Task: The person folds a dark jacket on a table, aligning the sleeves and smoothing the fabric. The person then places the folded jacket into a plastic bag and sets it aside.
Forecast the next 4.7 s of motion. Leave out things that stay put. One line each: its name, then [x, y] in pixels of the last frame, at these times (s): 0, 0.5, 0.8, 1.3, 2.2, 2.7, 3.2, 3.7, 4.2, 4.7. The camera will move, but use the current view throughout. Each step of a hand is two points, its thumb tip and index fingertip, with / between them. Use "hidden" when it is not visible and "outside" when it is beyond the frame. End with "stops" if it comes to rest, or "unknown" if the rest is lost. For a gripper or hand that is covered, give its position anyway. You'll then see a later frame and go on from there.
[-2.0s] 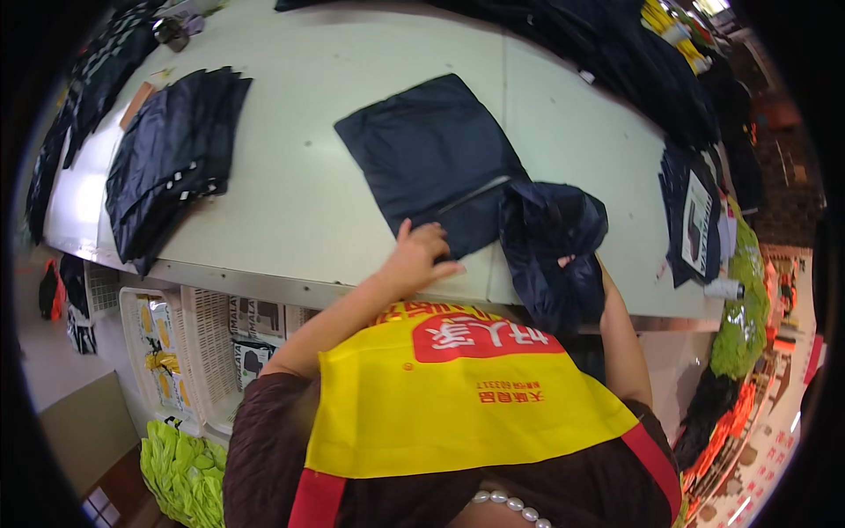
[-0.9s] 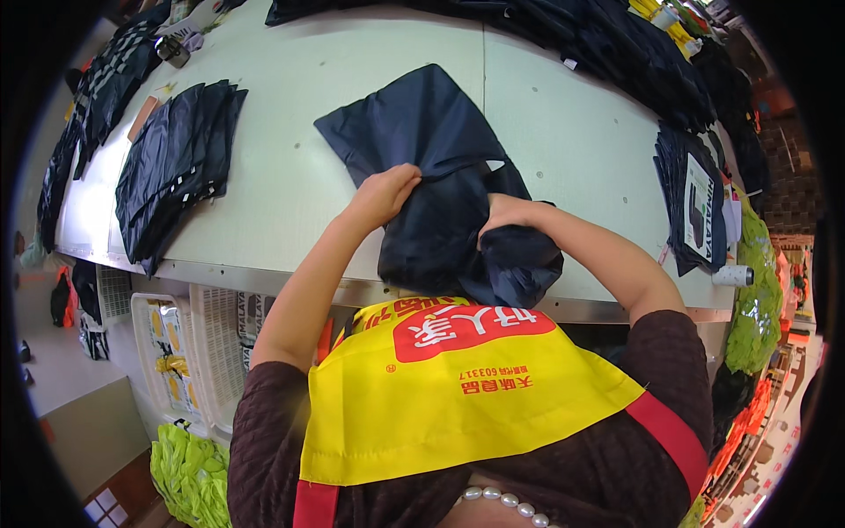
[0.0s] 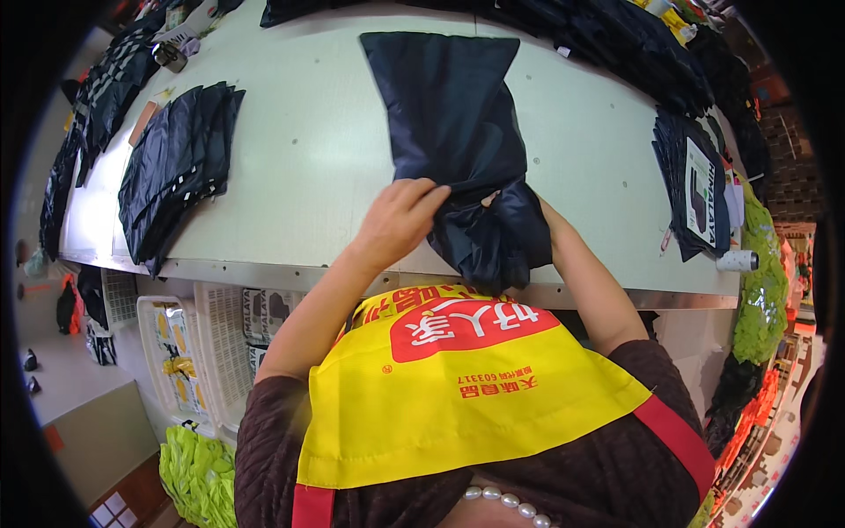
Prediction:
navy packaging bag with printed front: [449, 112] [480, 102] [500, 118] [489, 143] [490, 137] [472, 140] [471, 140] [476, 131] [464, 131] [473, 134]
folded navy jacket: [491, 238] [503, 210] [498, 215] [524, 198] [433, 183] [456, 207] [481, 208] [495, 209] [528, 200] [529, 207]
left hand: [424, 212]/[445, 189] [443, 207]/[429, 207] [436, 222]/[428, 218] [453, 252]/[426, 258] [448, 220]/[448, 233] [454, 240]/[445, 256] [429, 191]/[426, 164] [445, 169]/[444, 160] [484, 184]/[479, 186] [479, 190]/[479, 181]
right hand: [488, 195]/[486, 198] [500, 170]/[491, 179] [491, 172]/[480, 177] [510, 143]/[495, 146] [462, 206]/[455, 165] [478, 226]/[460, 195] [443, 201]/[446, 186] [452, 184]/[457, 177] [450, 128]/[457, 112] [429, 138]/[441, 122]

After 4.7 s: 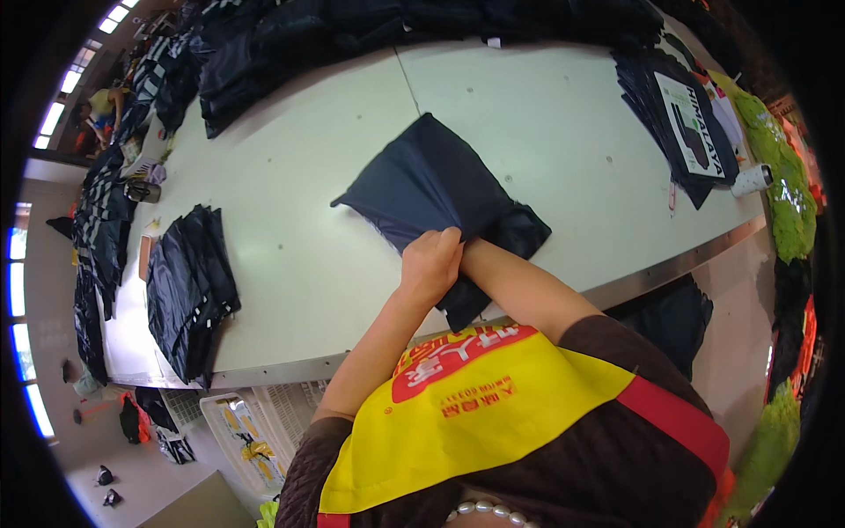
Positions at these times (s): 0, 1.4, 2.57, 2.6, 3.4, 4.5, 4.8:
navy packaging bag with printed front: [429, 187] [434, 177] [435, 188] [434, 188] [422, 206] [430, 213] [429, 209]
folded navy jacket: [512, 235] [413, 235] [418, 251] [420, 250] [395, 262] hidden hidden
left hand: [455, 242]/[451, 235] [434, 279]/[427, 265] [398, 284]/[392, 283] [398, 285]/[391, 285] [474, 288]/[472, 282] [424, 284]/[417, 279] [429, 274]/[421, 268]
right hand: [390, 209]/[397, 185] [456, 242]/[429, 210] [446, 265]/[411, 260] [450, 267]/[416, 265] [424, 268]/[396, 252] [455, 266]/[453, 248] [444, 248]/[440, 242]

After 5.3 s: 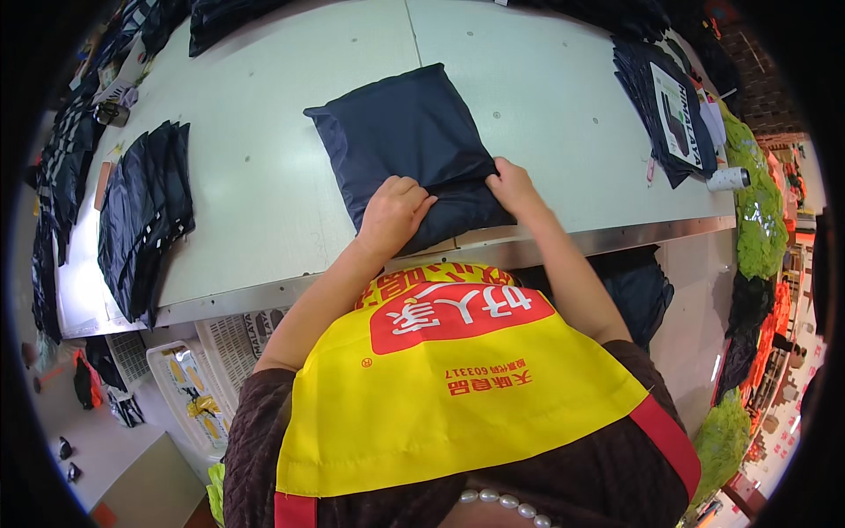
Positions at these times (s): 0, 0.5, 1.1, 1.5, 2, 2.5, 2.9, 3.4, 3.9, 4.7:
navy packaging bag with printed front: [412, 148] [417, 153] [420, 156] [424, 161] [394, 211] [393, 195] [369, 219] [270, 398] [267, 365] hidden
left hand: [431, 201]/[423, 198] [434, 206]/[427, 203] [350, 200]/[379, 204] [387, 199]/[384, 193] [459, 218]/[434, 176] [403, 220]/[359, 200] [332, 317]/[298, 319] [265, 460]/[268, 460] [309, 420]/[314, 422] [501, 254]/[503, 238]
right hand: [487, 174]/[491, 168] [508, 191]/[512, 195] [375, 247]/[376, 246] [475, 246]/[454, 203] [489, 188]/[486, 172] [443, 196]/[432, 148] [433, 235]/[427, 205] [258, 413]/[245, 397] [342, 402]/[336, 393] [567, 351]/[568, 352]

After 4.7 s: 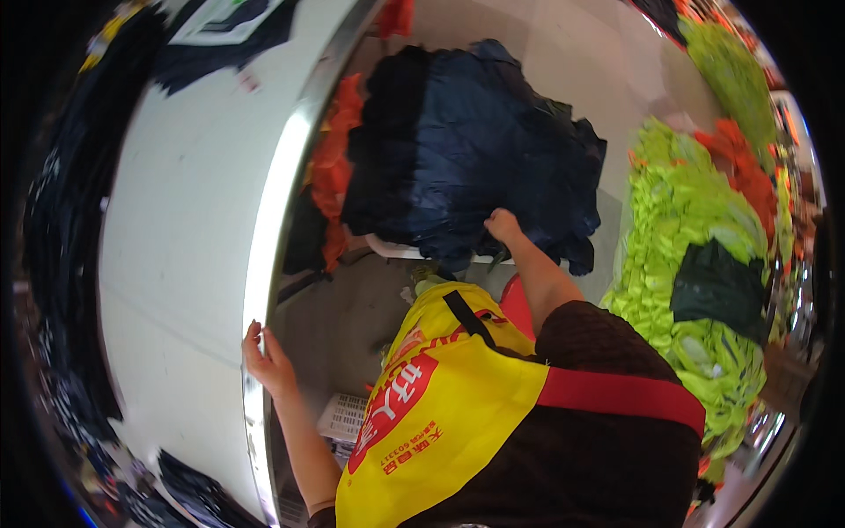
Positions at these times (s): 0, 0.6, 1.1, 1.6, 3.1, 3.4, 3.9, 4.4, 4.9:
navy hooded jacket: [495, 158] [506, 191] [450, 278] [223, 421] outside [267, 507] [272, 494] outside [148, 360]
left hand: [264, 331]/[252, 321] [245, 303]/[237, 297] [380, 322]/[369, 294] [191, 495]/[174, 459] [255, 492]/[239, 467] [260, 498]/[243, 476] [266, 523]/[250, 508] outside [107, 462]/[95, 473]
right hand: [486, 222]/[491, 218] [516, 197]/[518, 198] [373, 455]/[369, 431] [324, 456]/[277, 455] [181, 498]/[158, 493] [209, 477]/[178, 474] [341, 493]/[316, 491] [254, 506]/[252, 494] unknown

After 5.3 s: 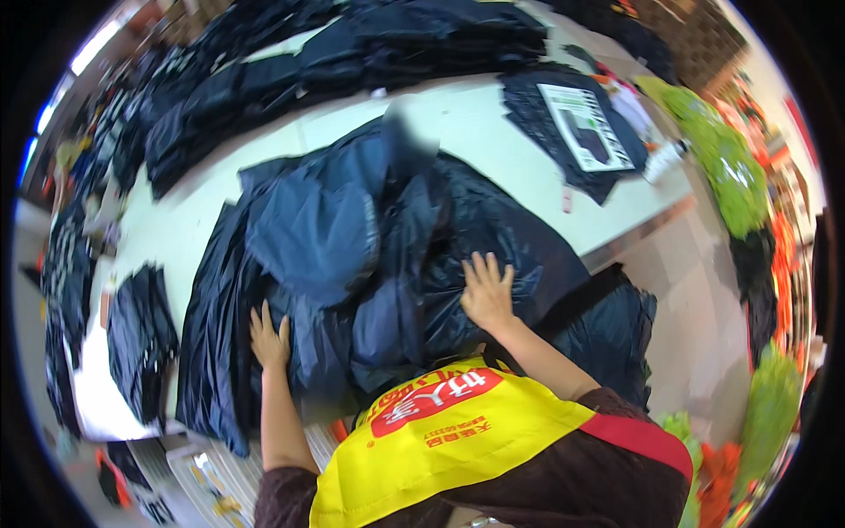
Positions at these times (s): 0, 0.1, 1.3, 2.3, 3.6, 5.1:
navy hooded jacket: [383, 277] [375, 276] [316, 286] [328, 272] [305, 264] [283, 262]
small pink thread snips: [566, 199] [566, 199] [566, 199] [566, 199] [499, 146] [261, 212]
left hand: [283, 320]/[262, 305] [275, 320]/[255, 304] [301, 286]/[313, 284] [243, 250]/[229, 239] [236, 238]/[235, 237] [268, 227]/[262, 222]
right hand: [471, 289]/[470, 262] [483, 286]/[480, 259] [367, 296]/[372, 296] [401, 209]/[404, 190] [511, 149]/[509, 146] [273, 208]/[298, 214]

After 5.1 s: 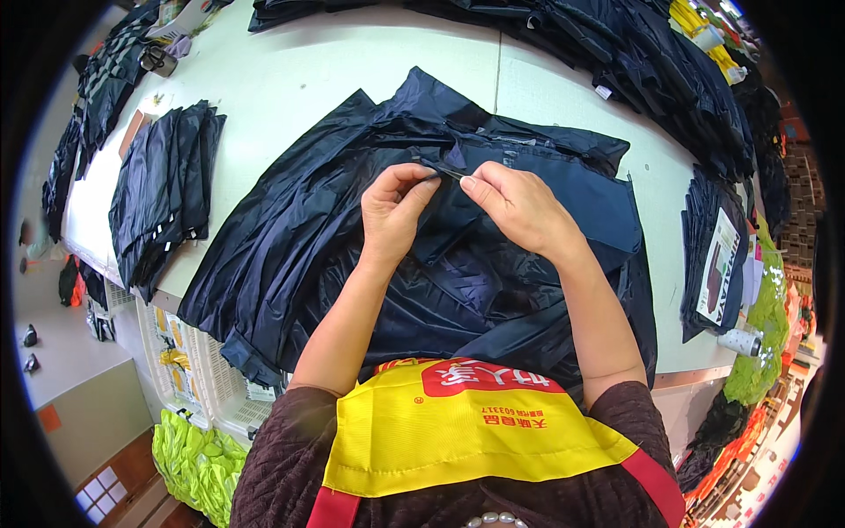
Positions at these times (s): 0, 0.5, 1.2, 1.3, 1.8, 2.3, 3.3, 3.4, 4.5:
navy hooded jacket: [436, 251] [448, 239] [507, 250] [507, 249] [486, 255] [489, 269] [452, 252] [453, 252] [462, 244]
small pink thread snips: [449, 172] [571, 173] [649, 183] [643, 178] [678, 243] stops
left hand: [433, 184]/[429, 172] [343, 143]/[327, 129] [365, 103]/[357, 105] [362, 103]/[354, 105] [327, 109]/[323, 102] [498, 271]/[514, 233] [397, 186]/[380, 172] [400, 180]/[381, 160] [473, 189]/[472, 139]
right hand: [468, 178]/[485, 197] [626, 206]/[613, 221] [630, 185]/[627, 191] [623, 180]/[622, 185] [667, 247]/[686, 239] [592, 244]/[610, 248] [492, 232]/[499, 205] [492, 232]/[500, 205] [473, 243]/[490, 203]

